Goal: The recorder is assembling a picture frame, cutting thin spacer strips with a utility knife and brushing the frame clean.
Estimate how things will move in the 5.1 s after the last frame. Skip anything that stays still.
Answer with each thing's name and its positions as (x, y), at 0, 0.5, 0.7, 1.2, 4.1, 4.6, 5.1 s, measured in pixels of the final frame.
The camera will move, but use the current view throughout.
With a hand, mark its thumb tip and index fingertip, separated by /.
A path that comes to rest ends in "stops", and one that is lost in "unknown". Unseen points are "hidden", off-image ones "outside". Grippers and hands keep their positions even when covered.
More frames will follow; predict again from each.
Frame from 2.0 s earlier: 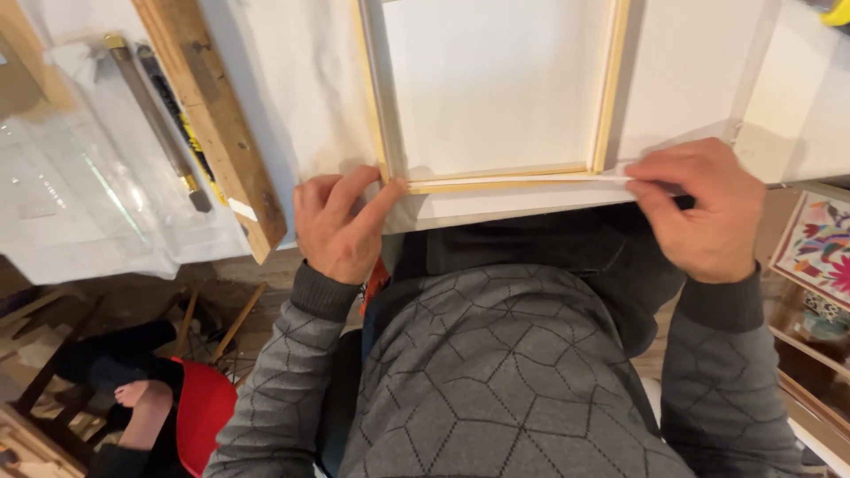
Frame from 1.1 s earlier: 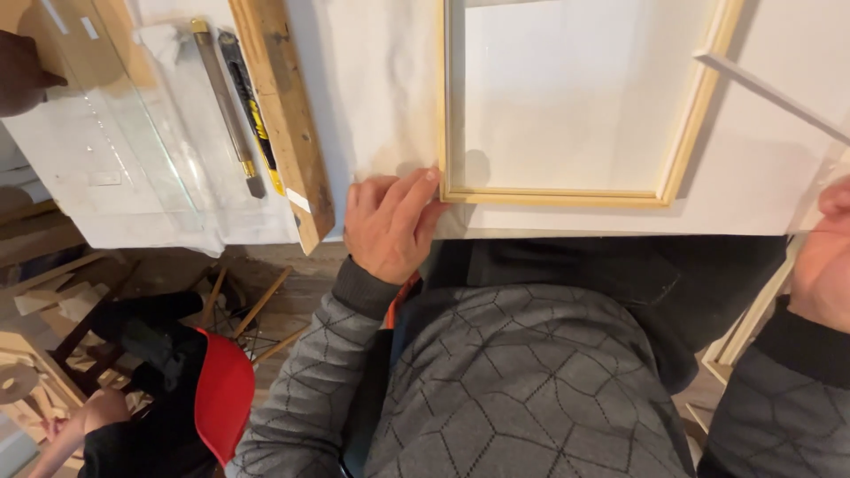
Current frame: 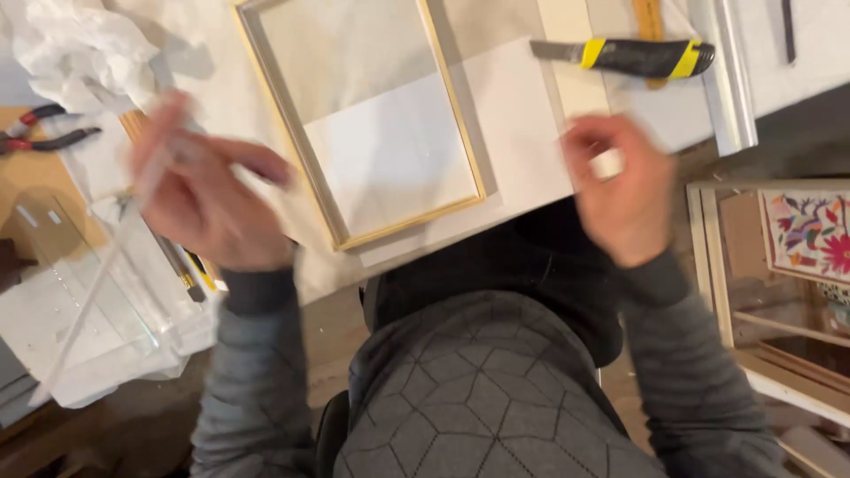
thin white spacer strip: (106, 266) (219, 85) (222, 83) (243, 86) hidden hidden (290, 83)
large black and yellow utility knife: (635, 57) (608, 64) (618, 67) (618, 67) hidden hidden hidden
flat brush with orange wooden handle: (649, 27) (649, 27) (649, 27) (649, 27) (417, 139) (404, 95) (377, 125)
left hand: (189, 143)/(187, 106) (174, 61)/(174, 51) (171, 51)/(166, 48) (181, 53)/(189, 37) unknown
right hand: (568, 140)/(573, 123) (614, 100)/(631, 59) (666, 48)/(680, 36) (583, 48)/(598, 57) (434, 150)/(424, 139) (423, 98)/(412, 87) (409, 99)/(389, 94)

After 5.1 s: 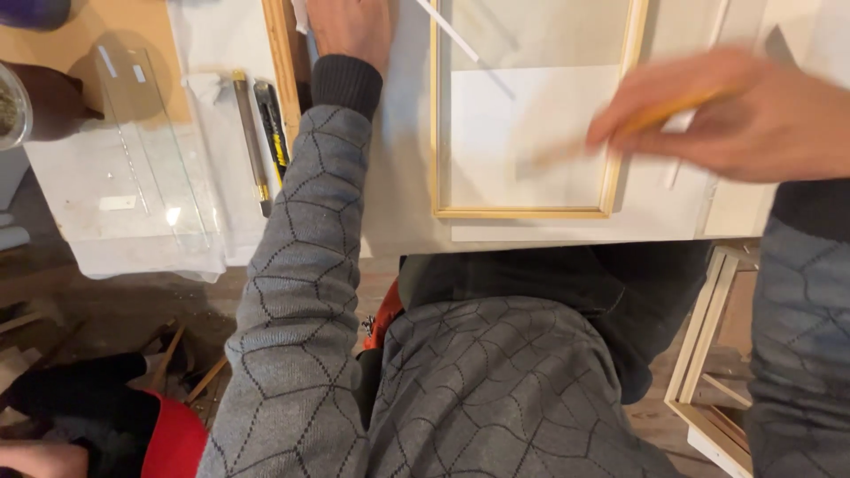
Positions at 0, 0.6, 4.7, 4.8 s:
thin white spacer strip: (445, 27) (424, 9) (408, 40) (411, 42)
flat brush with orange wooden handle: (631, 126) outside (805, 94) (799, 81)
left hand: outside outside outside/(353, 1) outside/(345, 2)
right hand: (638, 102)/(615, 89) outside (820, 117)/(805, 81) (799, 134)/(778, 97)

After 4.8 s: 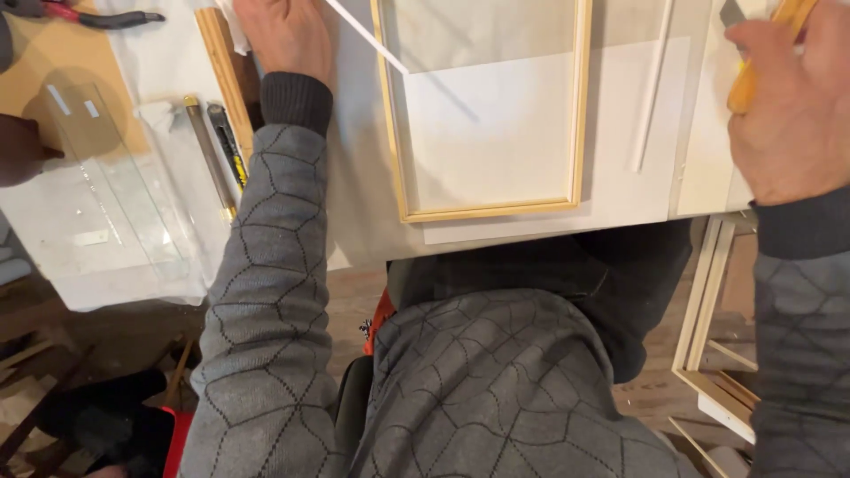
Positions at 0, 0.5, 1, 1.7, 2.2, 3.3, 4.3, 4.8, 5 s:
thin white spacer strip: (368, 36) (369, 40) (543, 205) (534, 217) (500, 211) (493, 221) (533, 254) (616, 328) (640, 339)
flat brush with orange wooden handle: (770, 46) (732, 101) stops
left hand: outside/(294, 1) outside/(288, 3) (495, 170)/(530, 118) (401, 219)/(390, 184) (415, 235)/(392, 186) (395, 245)/(409, 223) (464, 265)/(448, 243) (565, 310)/(594, 306) (643, 342)/(670, 347)
right hand: (775, 101)/(750, 64) (699, 170)/(699, 143) (584, 264)/(613, 243) (653, 205)/(657, 203) (596, 199)/(597, 194) (577, 219)/(582, 213) (628, 265)/(638, 270) (701, 362)/(711, 362) (724, 390)/(740, 391)

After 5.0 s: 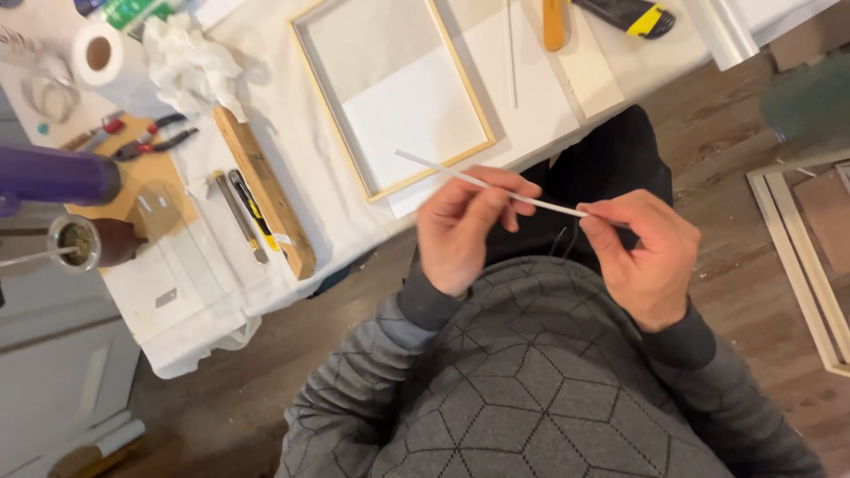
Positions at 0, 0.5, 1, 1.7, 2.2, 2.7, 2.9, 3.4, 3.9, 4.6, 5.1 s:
thin white spacer strip: (491, 187) (565, 174) (571, 179) (554, 170) (585, 157) (518, 165) (563, 140) (513, 139) (507, 141) (459, 143) (488, 85)
left hand: (490, 186)/(508, 180) (567, 166)/(592, 162) (576, 174)/(603, 167) (576, 194)/(595, 194) (574, 166)/(605, 165) (327, 63)/(361, 46) (337, 78)/(385, 62) (496, 108)/(530, 91) (491, 103)/(523, 92) (436, 77)/(455, 31) (476, 100)/(494, 67)
right hand: (584, 209)/(593, 203) (601, 220)/(604, 212) (608, 216)/(610, 212) (575, 211)/(576, 200) (572, 206)/(572, 195) (571, 208)/(575, 204) (577, 196)/(582, 191) (537, 204)/(548, 196) (530, 219)/(539, 214) (598, 120)/(607, 108) (624, 44)/outside

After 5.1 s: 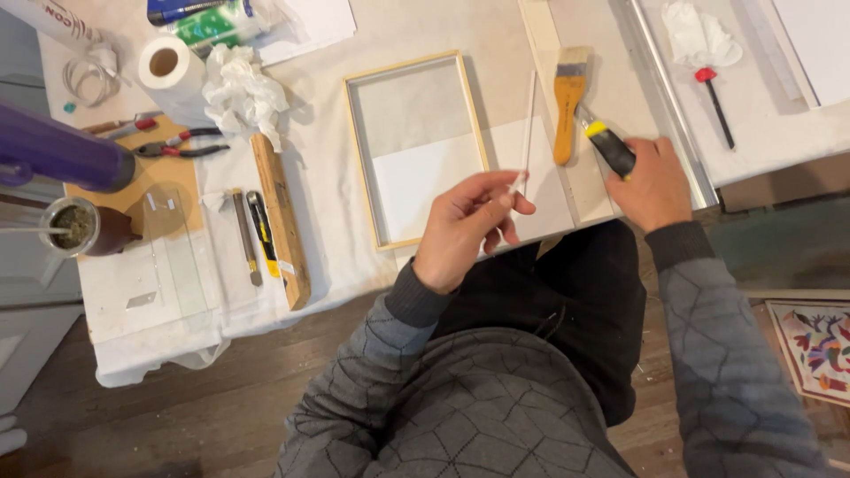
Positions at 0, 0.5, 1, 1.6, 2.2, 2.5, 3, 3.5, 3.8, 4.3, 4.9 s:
thin white spacer strip: (515, 190) (532, 218) (559, 222) (570, 233) (569, 237) (569, 235) (571, 238) (572, 240) (575, 244) (572, 246) (527, 237)
large black and yellow utility knife: (608, 146) (659, 217) (649, 293) (644, 274) (633, 273) (628, 269) (645, 278) (638, 277) (618, 277) (644, 308) (659, 325)
left hand: (505, 199)/(522, 177) (541, 218)/(551, 215) (553, 226)/(564, 218) (564, 241)/(573, 233) (564, 245)/(570, 237) (565, 245)/(571, 241) (566, 249)/(571, 244) (567, 251)/(572, 244) (569, 252)/(577, 241) (572, 262)/(580, 236) (503, 222)/(496, 209)
right hand: (613, 175)/(628, 145) (659, 222)/(644, 185) (655, 254)/(647, 242) (609, 247)/(627, 246) (597, 247)/(617, 243) (593, 244)/(614, 245) (611, 249)/(630, 252) (604, 251)/(624, 257) (598, 264)/(619, 267) (594, 262)/(592, 247) (639, 264)/(633, 269)

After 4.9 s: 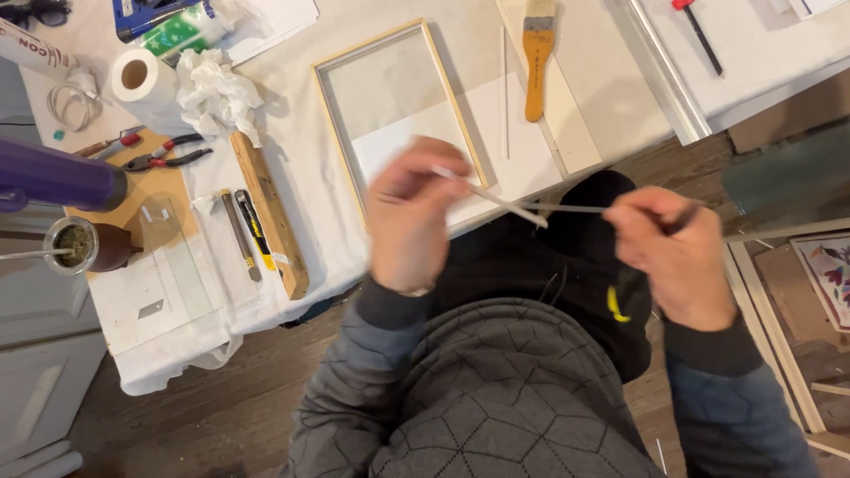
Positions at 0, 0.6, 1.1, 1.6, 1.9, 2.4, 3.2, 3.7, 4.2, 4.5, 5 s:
thin white spacer strip: (491, 198) (333, 157) (472, 205) (410, 208) (390, 175) (408, 207) (550, 197) (517, 244) (539, 237) (511, 254) (506, 254)
large black and yellow utility knife: (637, 272) (796, 413) (600, 242) (541, 205) (580, 240) (602, 302) (702, 303) (653, 262) (693, 254) (631, 262) (652, 316)
thin translucent backing film: (564, 207) (563, 201) (561, 196) (487, 205) (556, 190) (549, 290) (581, 259) (614, 227) (593, 225) (581, 224) (608, 265)
left hand: (466, 186)/(455, 172) (244, 136)/(244, 144) (402, 193)/(392, 190) (353, 207)/(351, 198) (329, 177)/(336, 166) (375, 161)/(363, 164) (546, 204)/(547, 194) (578, 250)/(574, 228) (438, 251)/(432, 237) (483, 259)/(480, 240) (502, 260)/(506, 245)
right hand: (618, 214)/(612, 220) (795, 317)/(794, 327) (565, 223)/(567, 203) (504, 203)/(505, 196) (579, 197)/(580, 200) (595, 281)/(593, 286) (689, 266)/(691, 285) (607, 243)/(613, 248) (654, 236)/(659, 234) (588, 250)/(591, 252) (640, 277)/(624, 291)

